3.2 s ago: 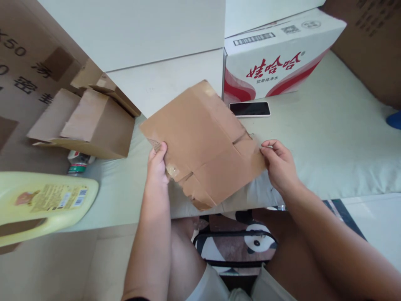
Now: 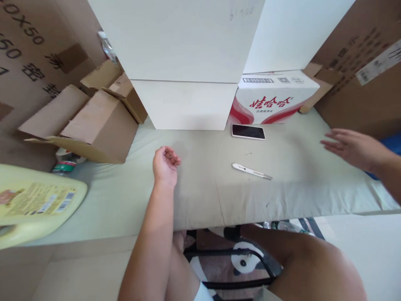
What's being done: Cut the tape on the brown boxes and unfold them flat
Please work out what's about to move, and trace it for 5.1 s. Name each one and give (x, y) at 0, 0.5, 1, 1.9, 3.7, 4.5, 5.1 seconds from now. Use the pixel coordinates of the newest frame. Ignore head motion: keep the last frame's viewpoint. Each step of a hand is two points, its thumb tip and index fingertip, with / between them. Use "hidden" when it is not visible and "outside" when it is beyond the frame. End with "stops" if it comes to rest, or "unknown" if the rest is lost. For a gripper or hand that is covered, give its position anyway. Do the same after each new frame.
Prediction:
taped brown cardboard box: (91, 128) (91, 128) (91, 128) (169, 189) (213, 189) (214, 159) (200, 170)
left hand: (164, 147)/(170, 151) (134, 160)/(140, 165) (96, 175)/(99, 181) (79, 174)/(89, 168) (193, 159)/(191, 151) (175, 149)/(193, 152) (178, 155)/(190, 153)
right hand: (336, 134)/(334, 135) (277, 154)/(273, 159) (139, 165)/(132, 158) (196, 219)/(185, 238) (254, 212)/(228, 195) (259, 190)/(242, 180) (249, 170)/(247, 163)

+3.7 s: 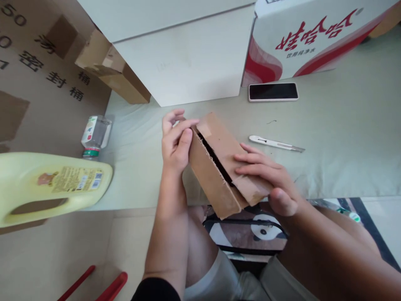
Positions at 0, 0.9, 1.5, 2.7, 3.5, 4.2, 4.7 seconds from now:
taped brown cardboard box: (222, 166) (224, 132) (211, 146) (211, 153) (212, 152) (214, 151) (209, 139)
white utility knife: (276, 144) (276, 144) (268, 143) (315, 126) (298, 132) (282, 144) (271, 148)
left hand: (191, 132)/(191, 124) (170, 123)/(195, 125) (176, 130)/(193, 127) (186, 129)/(197, 130) (187, 129)/(200, 131) (193, 125)/(203, 129) (181, 121)/(198, 123)
right hand: (272, 196)/(237, 174) (281, 167)/(257, 155) (269, 142)/(266, 134) (332, 119)/(331, 125) (321, 122)/(304, 126) (292, 137)/(283, 136) (280, 142)/(270, 140)

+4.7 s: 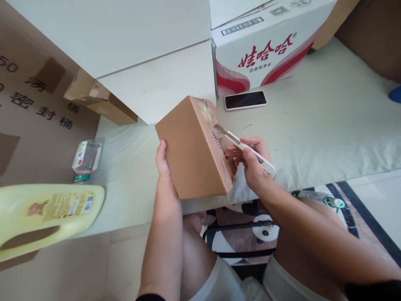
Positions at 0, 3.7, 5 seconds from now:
taped brown cardboard box: (195, 149) (210, 171) (198, 145)
white utility knife: (247, 150) (267, 158) (267, 152)
left hand: (162, 138)/(180, 137) (176, 150)/(199, 149) unknown
right hand: (244, 146)/(240, 145) (244, 155)/(233, 139) (239, 157)/(228, 146)

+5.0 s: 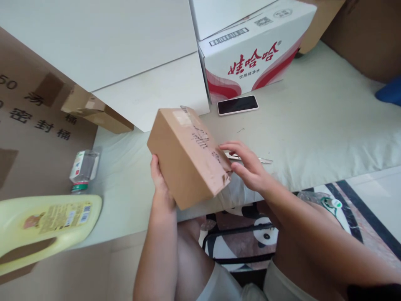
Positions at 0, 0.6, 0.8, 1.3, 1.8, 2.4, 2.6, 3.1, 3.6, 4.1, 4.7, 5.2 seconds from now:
taped brown cardboard box: (188, 155) (194, 149) (198, 143) (203, 142) (204, 143) (204, 142) stops
right hand: (228, 164)/(218, 154) (217, 168)/(217, 140) (221, 159)/(227, 134) (234, 145)/(235, 136) (235, 143)/(233, 146) (231, 148)/(234, 153) (232, 149)/(234, 154) stops

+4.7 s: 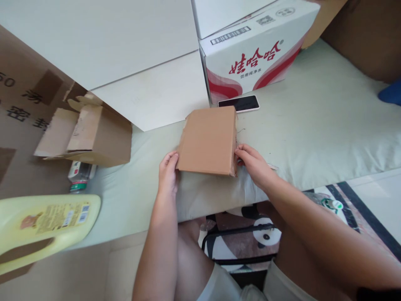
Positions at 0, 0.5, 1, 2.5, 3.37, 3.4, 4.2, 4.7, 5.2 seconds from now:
right hand: (234, 150)/(237, 156) (234, 150)/(237, 156) (234, 150)/(237, 157) (233, 152)/(236, 158) (233, 153)/(236, 159) (233, 153)/(236, 159) (233, 153)/(235, 159) (233, 152)/(236, 157) (233, 153)/(231, 146)

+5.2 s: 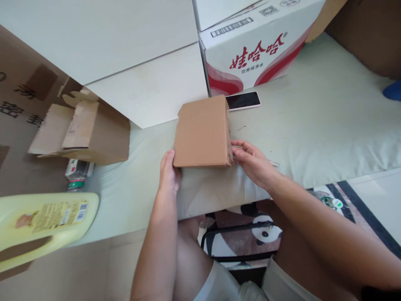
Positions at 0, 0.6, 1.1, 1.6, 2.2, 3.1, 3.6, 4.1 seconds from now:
right hand: (233, 151)/(231, 144) (233, 154)/(235, 133) (245, 139)/(242, 131) (240, 144)/(243, 128) (242, 140)/(243, 134) (230, 163)/(227, 151) (225, 161)/(225, 147) (229, 156)/(228, 141)

